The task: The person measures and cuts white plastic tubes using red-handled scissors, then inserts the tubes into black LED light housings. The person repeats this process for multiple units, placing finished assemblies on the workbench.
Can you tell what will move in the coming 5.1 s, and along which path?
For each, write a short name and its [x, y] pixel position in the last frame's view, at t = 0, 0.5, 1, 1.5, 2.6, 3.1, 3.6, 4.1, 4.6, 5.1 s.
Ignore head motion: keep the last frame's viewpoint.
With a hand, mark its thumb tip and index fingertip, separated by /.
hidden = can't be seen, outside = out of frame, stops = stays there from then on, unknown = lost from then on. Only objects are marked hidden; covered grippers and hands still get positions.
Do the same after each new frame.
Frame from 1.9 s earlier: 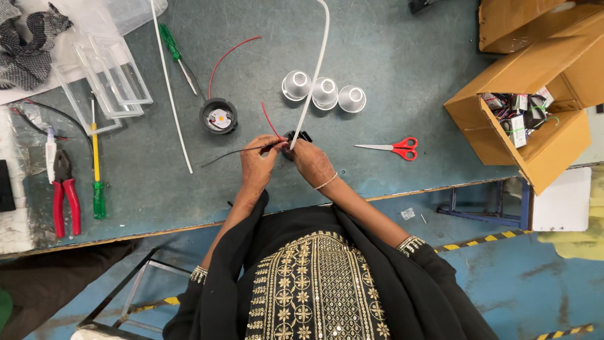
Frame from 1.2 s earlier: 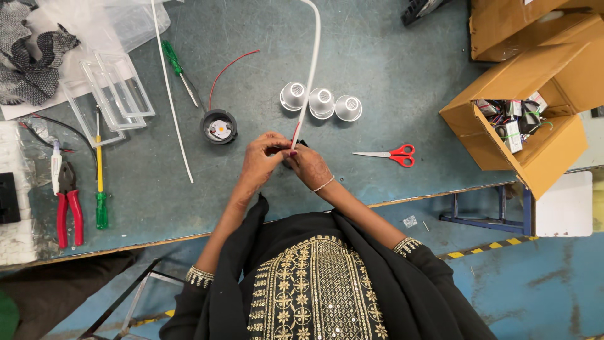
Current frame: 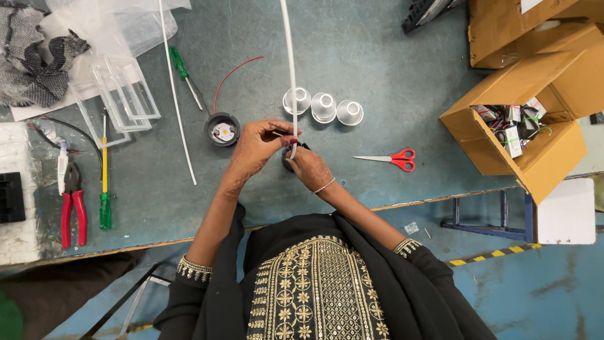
black finned LED housing with wires: [293, 158] [295, 156] [294, 155] [294, 155] [306, 155] stops
red-handled scissors: [392, 159] [392, 159] [392, 159] [392, 159] [392, 159] [402, 159] [414, 162] [432, 178] [381, 168] [362, 164]
long white plastic tube: [289, 42] [306, 33] [314, 21] [309, 15] [307, 3] [378, 45] [429, 1] [401, 102] [388, 68] [384, 79]
left hand: [292, 140]/[295, 130] [291, 144]/[295, 135] [293, 142]/[295, 134] [290, 141]/[295, 135] [312, 61]/[312, 60] [380, 110]/[373, 109] outside [364, 127]/[359, 133] [341, 134]/[340, 141] [337, 143]/[337, 147]
right hand: [287, 161]/[289, 158] [288, 160]/[289, 156] [288, 159]/[290, 157] [288, 158]/[289, 155] [353, 140]/[355, 135] [413, 167]/[416, 156] [421, 174]/[427, 166] [424, 201]/[413, 201] [389, 192]/[365, 190] [369, 188]/[357, 189]

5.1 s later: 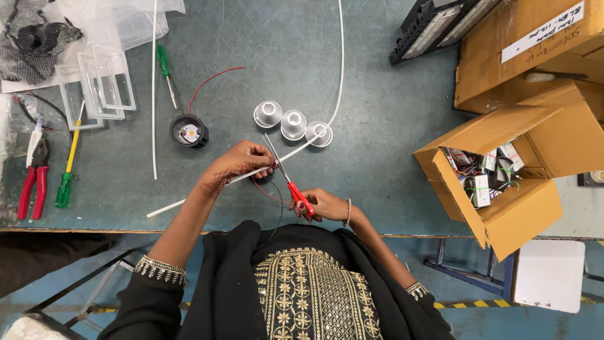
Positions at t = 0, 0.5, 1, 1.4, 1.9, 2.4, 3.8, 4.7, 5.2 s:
black finned LED housing with wires: [261, 176] [261, 176] [261, 176] [261, 176] [261, 176] [243, 161] hidden [203, 155] [232, 160]
red-handled scissors: [290, 184] [292, 180] [356, 175] [375, 165] stops
long white plastic tube: [337, 106] [336, 107] [315, 64] stops
short white plastic tube: hidden hidden [252, 187] [264, 137] [297, 143] [344, 143] [336, 120] [303, 84] [293, 89]
left hand: [272, 161]/[274, 165] [275, 157]/[278, 162] [263, 133]/[268, 135] [229, 90]/[233, 88] [246, 134]/[239, 107] [266, 180]/[264, 177] [244, 128]/[251, 115] [249, 132]/[257, 125] [253, 148]/[256, 137]
right hand: [299, 210]/[290, 209] [298, 201]/[297, 210] [356, 187]/[352, 186] [359, 174]/[363, 167] [302, 178]/[297, 179] [335, 174]/[330, 172] [264, 112]/[273, 106] [241, 123]/[247, 118] [235, 123]/[242, 120]

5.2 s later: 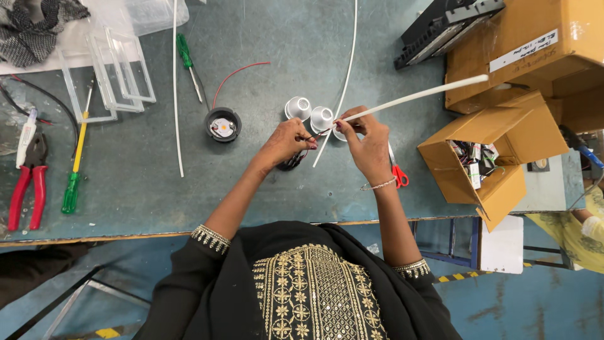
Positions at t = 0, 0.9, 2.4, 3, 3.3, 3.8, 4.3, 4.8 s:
black finned LED housing with wires: [291, 159] [289, 157] [295, 150] [293, 148] [292, 147] [299, 157] [310, 162] [314, 172]
short white plastic tube: [412, 97] [357, 109] [317, 143] [321, 150] [306, 136] [303, 105] [323, 110] [319, 104]
left hand: [317, 148]/[318, 137] [312, 155]/[312, 150] [300, 168]/[290, 125] [299, 166]/[288, 125] [302, 161]/[288, 129] [283, 136]/[305, 141] [281, 138]/[309, 142] [285, 145]/[312, 146]
right hand: [338, 122]/[342, 120] [317, 139]/[318, 136] [302, 154]/[306, 151] [302, 155]/[302, 153] [298, 154]/[305, 152] [316, 121]/[296, 118] [318, 126]/[308, 135] [322, 126]/[315, 135]

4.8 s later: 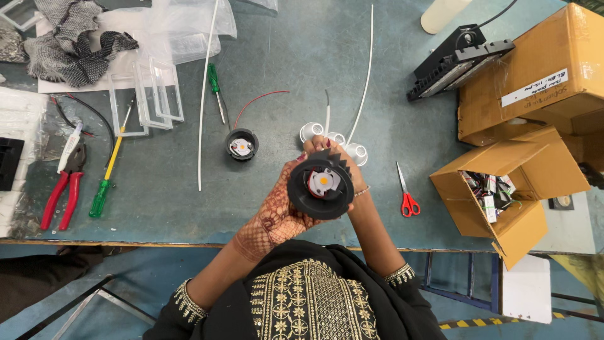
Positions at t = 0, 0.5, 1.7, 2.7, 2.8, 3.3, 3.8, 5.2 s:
black finned LED housing with wires: [321, 184] [329, 199] [326, 187] [288, 203] [288, 203] [286, 202] [285, 202] [308, 188]
short white plastic tube: [327, 123] [325, 124] [357, 133] [363, 150] [362, 152] [359, 154] [362, 155] [367, 144]
left hand: [296, 157]/[320, 159] [304, 161]/[332, 167] [298, 155]/[329, 161] [280, 174]/[309, 187] [280, 175]/[309, 188] [277, 173]/[306, 187] [275, 174]/[306, 186] [286, 166]/[313, 170]
right hand: [330, 143]/[323, 150] [333, 158]/[333, 161] [341, 149]/[341, 150] [419, 135]/[404, 118] [421, 135]/[409, 120] [421, 137]/[415, 126] [420, 140]/[414, 132] [405, 123]/[401, 121]

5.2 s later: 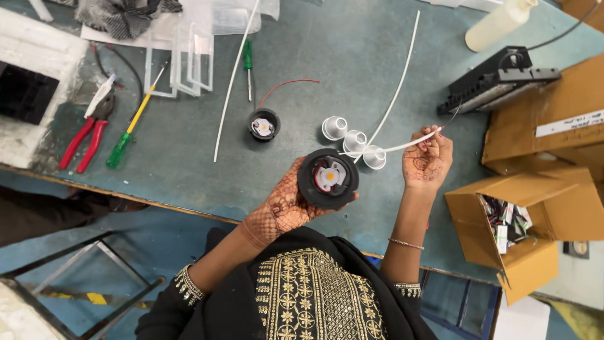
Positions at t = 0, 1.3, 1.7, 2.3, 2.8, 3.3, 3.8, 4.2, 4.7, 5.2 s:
black finned LED housing with wires: [328, 178] [333, 183] [328, 179] [331, 179] [322, 188] [299, 199] [269, 185] [287, 165] [305, 170] [305, 170]
red-handled scissors: [429, 217] [429, 217] [429, 217] [429, 217] [429, 217] [429, 217] [429, 217] [429, 217] [429, 217] [406, 220]
short white plastic tube: [394, 148] [395, 157] [395, 154] [394, 157] [391, 161] [430, 172] [480, 210] [416, 220] [411, 223] [374, 200]
left hand: [311, 154]/[337, 162] [327, 188]/[334, 167] [325, 186]/[332, 166] [326, 176]/[341, 169] [315, 184]/[331, 182] [291, 199]/[310, 193] [265, 180]/[268, 167] [288, 157]/[272, 137] [439, 204]/[437, 199] [400, 192]/[397, 195]
right hand: [439, 133]/[436, 130] [441, 145]/[440, 144] [447, 146]/[444, 143] [449, 149]/[447, 147] [454, 151]/[452, 149] [508, 164]/[504, 161] [567, 220]/[563, 216] [468, 208]/[465, 206] [449, 205]/[449, 205] [398, 228]/[406, 227]

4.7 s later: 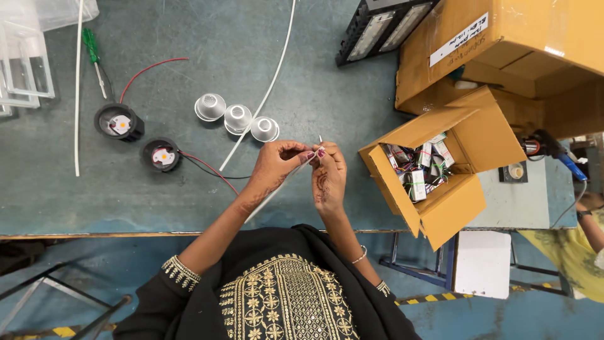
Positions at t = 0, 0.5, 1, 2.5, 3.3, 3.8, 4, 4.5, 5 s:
black finned LED housing with wires: [162, 155] [162, 155] [162, 155] [162, 155] [162, 155] [162, 155] [162, 155] [166, 161] [153, 163]
red-handled scissors: [321, 142] [326, 175] [328, 184] [303, 178] [313, 173] [321, 162] stops
short white plastic tube: [281, 185] [267, 166] [246, 170] [249, 161] [255, 172] [269, 179] [255, 179] [251, 181] [222, 154]
left hand: [308, 155]/[311, 149] [295, 149]/[296, 153] [291, 155]/[290, 160] [296, 160]/[291, 163] [304, 157]/[302, 160] [265, 129]/[264, 126] [241, 130]/[239, 126] [195, 165]/[186, 149] [167, 178]/[156, 151]
right hand: [322, 152]/[321, 153] [321, 185]/[330, 182] [327, 200]/[336, 199] [302, 194]/[296, 201] [310, 188]/[310, 198] [313, 180]/[326, 174] [270, 181]/[264, 182] [242, 191]/[240, 198] [191, 175]/[197, 169]

